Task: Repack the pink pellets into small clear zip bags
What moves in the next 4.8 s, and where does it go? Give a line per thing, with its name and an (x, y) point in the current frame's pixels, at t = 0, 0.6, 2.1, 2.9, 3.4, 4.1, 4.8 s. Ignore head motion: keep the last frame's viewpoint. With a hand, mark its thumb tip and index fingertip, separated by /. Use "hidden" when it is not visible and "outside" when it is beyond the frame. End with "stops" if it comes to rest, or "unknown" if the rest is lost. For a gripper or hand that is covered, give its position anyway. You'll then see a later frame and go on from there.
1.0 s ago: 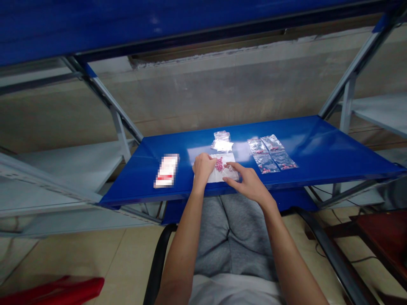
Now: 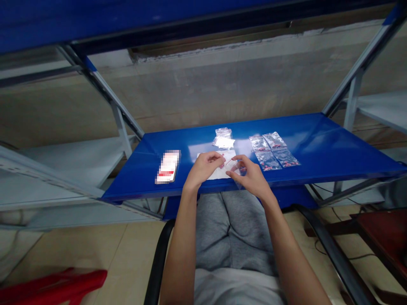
left hand: (225, 159)/(225, 164) (232, 164)/(234, 168) (215, 156)/(216, 159) (214, 160)/(214, 157) (213, 161)/(214, 157) (213, 156)/(215, 153) (215, 156)/(218, 154)

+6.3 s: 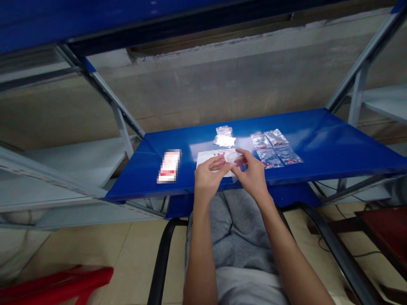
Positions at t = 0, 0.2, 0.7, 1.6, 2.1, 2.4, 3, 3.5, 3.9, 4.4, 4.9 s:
small clear zip bag: (234, 161) (234, 163) (234, 172) (231, 174) (231, 173) (232, 174) (229, 174) (232, 172) (234, 173) (232, 172) (234, 175)
left hand: (234, 165)/(226, 157) (229, 161)/(227, 158) (228, 164)/(227, 162) (230, 160)/(228, 163) (226, 156)/(224, 162) (229, 158)/(226, 160) (223, 157)/(220, 162) (230, 163)/(227, 160) (226, 166)/(224, 166) (225, 164)/(224, 165) (231, 167)/(230, 167)
right hand: (229, 163)/(233, 151) (226, 166)/(231, 152) (236, 161)/(237, 165) (228, 173)/(230, 173) (230, 166)/(234, 174) (230, 168)/(234, 174) (226, 172)/(227, 178) (232, 162)/(230, 167) (234, 163)/(235, 170) (229, 166)/(229, 167) (231, 167)/(231, 172)

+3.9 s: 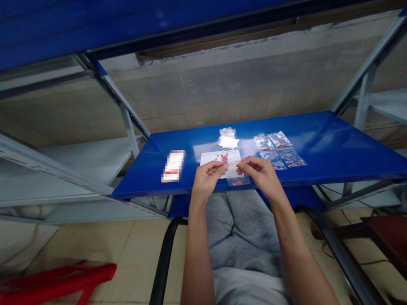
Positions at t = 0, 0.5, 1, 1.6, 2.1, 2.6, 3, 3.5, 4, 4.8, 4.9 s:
small clear zip bag: (237, 174) (236, 172) (237, 176) (249, 174) (259, 171) (303, 145) (306, 134) (299, 133) (291, 137) stops
left hand: (230, 167)/(228, 167) (228, 164)/(227, 166) (234, 167)/(233, 168) (240, 166)/(239, 166) (253, 164)/(249, 160) (291, 146)/(285, 141) (298, 140)/(300, 136) (290, 141)/(294, 137) (277, 138)/(282, 134) (220, 138)/(221, 138) (221, 136)/(221, 136)
right hand: (238, 164)/(238, 171) (233, 167)/(232, 168) (234, 168)/(235, 173) (246, 162)/(245, 171) (261, 160)/(257, 168) (306, 149)/(310, 144) (307, 135)/(307, 132) (303, 137)/(299, 132) (298, 133)/(294, 130) (242, 137)/(237, 134) (238, 135)/(235, 126)

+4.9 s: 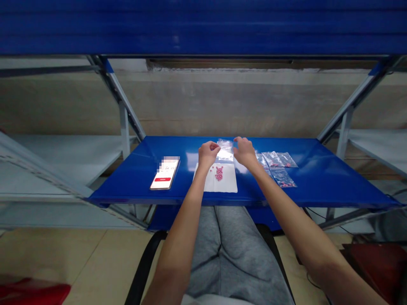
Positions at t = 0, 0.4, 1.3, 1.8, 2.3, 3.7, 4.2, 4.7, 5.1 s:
small clear zip bag: (225, 156) (220, 169) (226, 183) (235, 183) (232, 183) (230, 179) stops
left hand: (219, 149)/(219, 149) (220, 173)/(218, 172) (217, 180)/(216, 179) (212, 177)/(215, 173) (214, 174)/(217, 174) (215, 179)/(217, 176) (218, 175)/(219, 176) (221, 172)/(224, 170) (210, 171)/(211, 168)
right hand: (235, 150)/(233, 141) (219, 176)/(216, 161) (220, 189)/(223, 178) (230, 190)/(231, 174) (227, 190)/(228, 175) (224, 186)/(228, 169) stops

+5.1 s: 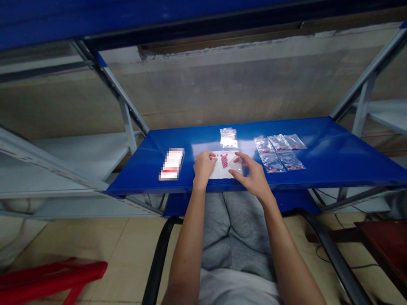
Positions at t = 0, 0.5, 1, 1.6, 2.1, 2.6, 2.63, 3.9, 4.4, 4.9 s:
left hand: (215, 159)/(215, 156) (225, 155)/(225, 157) (217, 155)/(222, 151) (215, 154)/(216, 153) (233, 164)/(235, 163) (217, 154)/(221, 151) (217, 154)/(222, 152) (231, 164)/(232, 164) (232, 165)/(234, 164) (233, 163)/(238, 164)

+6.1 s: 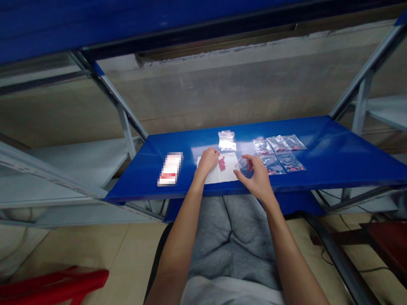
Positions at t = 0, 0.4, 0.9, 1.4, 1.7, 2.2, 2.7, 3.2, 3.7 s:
small clear zip bag: (245, 165) (239, 167) (237, 166) (243, 164) (238, 166) (236, 170) (242, 166) (242, 167) (237, 170)
left hand: (218, 153)/(220, 157) (232, 160)/(233, 164) (229, 157)/(232, 160) (217, 157)/(212, 179) (230, 171)/(226, 157) (237, 169)/(230, 160) (240, 178)/(235, 169) (239, 176)/(237, 176) (234, 170)/(231, 164)
right hand: (236, 170)/(241, 158) (231, 173)/(234, 158) (231, 172)/(234, 156) (233, 168)/(241, 151) (231, 167)/(240, 150) (234, 165)/(241, 152) (245, 159)/(249, 156) (245, 162)/(247, 158) (243, 160)/(241, 164)

